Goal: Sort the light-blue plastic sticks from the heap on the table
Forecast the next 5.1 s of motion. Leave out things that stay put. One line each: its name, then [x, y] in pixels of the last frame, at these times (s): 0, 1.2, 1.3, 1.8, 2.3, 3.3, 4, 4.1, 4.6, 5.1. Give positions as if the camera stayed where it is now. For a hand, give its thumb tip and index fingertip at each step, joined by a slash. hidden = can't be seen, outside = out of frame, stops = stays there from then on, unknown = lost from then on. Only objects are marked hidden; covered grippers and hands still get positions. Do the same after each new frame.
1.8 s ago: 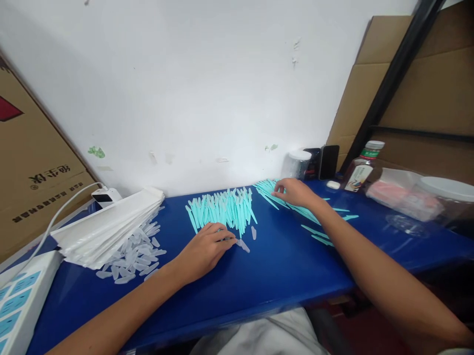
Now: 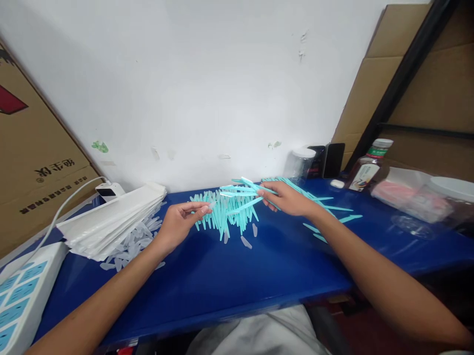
bunch of light-blue plastic sticks: [244, 192] [237, 203] [237, 202] [236, 201] [244, 187] [243, 186] [241, 189] [241, 189] [240, 189] [231, 202]
translucent plastic cap: [210, 206] [211, 205] [213, 206] [220, 203] hidden hidden hidden hidden hidden hidden
translucent plastic cap: [226, 237] [226, 237] [226, 237] [226, 237] [226, 237] hidden [211, 211] [213, 211] [214, 210] [219, 212]
left hand: [208, 209]/[209, 205] [206, 209]/[208, 206] [208, 211]/[210, 207] [209, 215]/[212, 210] [217, 232]/[231, 233] [229, 246]/[240, 245] [213, 212]/[208, 211] [212, 212]/[208, 211] [213, 211]/[208, 212] [215, 214]/[210, 214]
right hand: [257, 193]/[266, 202] [255, 203]/[263, 210] [254, 203]/[261, 211] [252, 201]/[261, 210] [258, 189]/[265, 199] [259, 188]/[264, 198] [256, 190]/[264, 202] [255, 189]/[263, 202] [256, 189]/[263, 201] [245, 203]/[253, 212]

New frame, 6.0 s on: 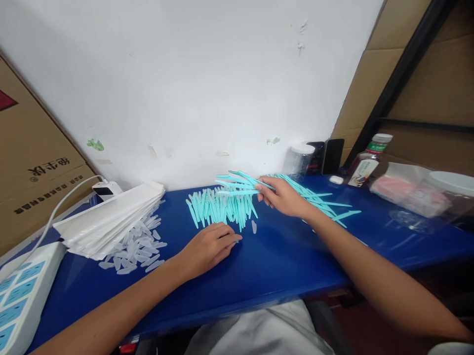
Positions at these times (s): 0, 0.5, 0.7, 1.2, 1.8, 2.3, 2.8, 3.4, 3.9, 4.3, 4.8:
bunch of light-blue plastic sticks: [239, 183] [237, 190] [232, 197] stops
translucent plastic cap: [240, 238] [201, 202] stops
left hand: [233, 246]/[245, 241] [202, 202]/[198, 195] [201, 201]/[195, 196] [204, 203]/[198, 199] [201, 201]/[194, 194] [201, 202]/[195, 198] [204, 205]/[195, 198] [202, 204]/[193, 195] [201, 204]/[193, 198] [198, 202]/[190, 197] [201, 204]/[193, 199]
right hand: [256, 186]/[261, 198] [256, 190]/[261, 202] [252, 197]/[259, 207] stops

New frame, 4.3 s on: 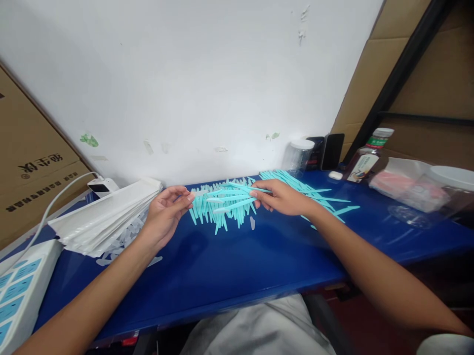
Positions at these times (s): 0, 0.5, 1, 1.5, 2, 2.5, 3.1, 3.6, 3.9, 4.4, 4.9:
bunch of light-blue plastic sticks: [230, 195] [229, 196] [229, 196] [225, 201] [241, 175] [239, 180] [238, 183] [238, 184] [238, 184] [233, 193] [232, 199]
translucent plastic cap: [253, 223] [253, 223] [253, 223] [253, 223] [253, 222] [257, 239] [272, 258] [256, 249] [255, 245] [217, 183] [222, 187]
left hand: [195, 198]/[187, 193] [198, 200]/[190, 196] [199, 201]/[190, 196] [200, 200]/[194, 190] [256, 239]/[261, 228] [257, 240]/[264, 237] [266, 259]/[280, 245] [259, 252]/[261, 243] [255, 243]/[249, 246] [211, 186]/[214, 182] [215, 190]/[217, 187]
right hand: [250, 196]/[259, 205] [250, 196]/[259, 206] [249, 197]/[258, 206] [247, 200]/[255, 210] [258, 177]/[263, 190] [256, 181]/[262, 193] [257, 182]/[261, 195] [255, 183]/[260, 195] [255, 184]/[260, 196] [251, 191]/[257, 203] [250, 197]/[256, 209]

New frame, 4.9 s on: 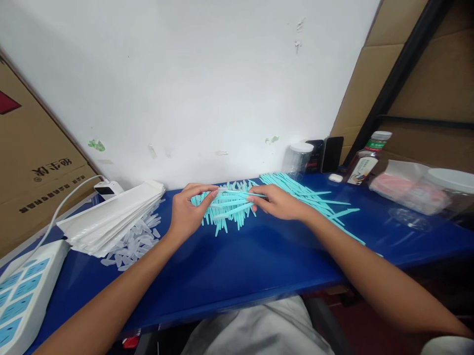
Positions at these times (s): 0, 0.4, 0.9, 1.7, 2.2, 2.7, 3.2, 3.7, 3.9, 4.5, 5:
translucent plastic cap: [221, 189] [225, 194] [229, 200] hidden hidden hidden hidden hidden hidden hidden hidden
translucent plastic cap: hidden hidden hidden hidden [184, 208] [197, 192] [206, 192] [211, 198] [213, 201] hidden hidden
left hand: [215, 192]/[217, 189] [220, 196]/[223, 192] [226, 202]/[228, 197] [155, 238]/[155, 230] [186, 214]/[174, 217] [201, 192]/[203, 184] [206, 194]/[207, 196] [210, 199]/[210, 207] [210, 202]/[210, 210] [213, 206]/[214, 212] [208, 196]/[213, 196]

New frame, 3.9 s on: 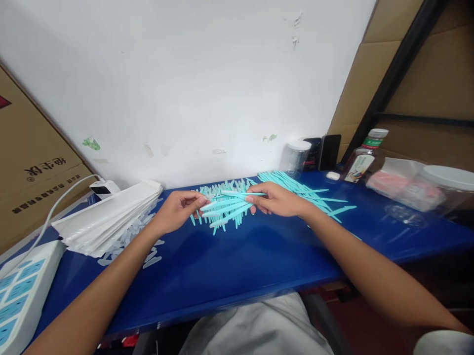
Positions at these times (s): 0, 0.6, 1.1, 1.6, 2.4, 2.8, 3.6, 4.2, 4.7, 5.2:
bunch of light-blue plastic sticks: [227, 205] [226, 208] [225, 207] [239, 184] [229, 200] [229, 200] [229, 200] hidden hidden hidden
left hand: [207, 200]/[207, 208] [210, 205]/[211, 210] [205, 195]/[210, 195] [205, 199]/[204, 198] [210, 231]/[200, 231] [204, 209]/[200, 210] [211, 215]/[206, 216] [224, 223]/[223, 224] [232, 240]/[233, 219] [187, 210]/[179, 208]
right hand: [246, 203]/[255, 209] [244, 206]/[252, 214] [243, 203]/[251, 211] [251, 182]/[252, 192] [249, 191]/[254, 200] [252, 188]/[256, 196] [250, 192]/[256, 201] [249, 195]/[256, 203] [273, 181]/[274, 184] [261, 192]/[269, 191]

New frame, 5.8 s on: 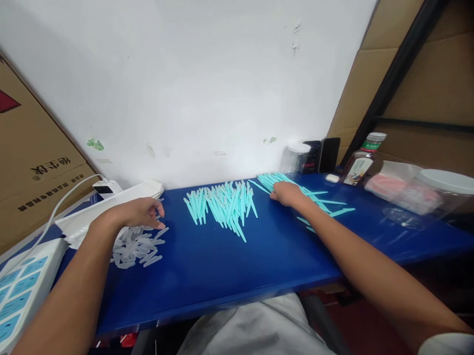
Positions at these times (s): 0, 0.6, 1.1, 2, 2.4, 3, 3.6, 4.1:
small bunch of light-blue plastic sticks: [265, 188] [260, 183] [237, 190] [232, 200] [238, 189] [240, 187] [230, 206] [228, 215]
translucent plastic cap: hidden [173, 227] [205, 197] [221, 202] [225, 189] [226, 189] hidden hidden
translucent plastic cap: hidden hidden hidden hidden hidden [179, 224] [213, 206] [219, 210]
left hand: [166, 226]/[162, 218] [178, 229]/[169, 230] [205, 196]/[203, 193] [219, 205]/[217, 206] [177, 231]/[178, 223] [182, 226]/[177, 227] [211, 209]/[212, 204] [218, 211]/[218, 212]
right hand: [273, 196]/[277, 198] [267, 182]/[268, 186] [246, 190]/[248, 194] [239, 200]/[241, 202] [244, 188]/[247, 192] [245, 187]/[249, 192] [241, 205]/[239, 209] [237, 210]/[234, 213]

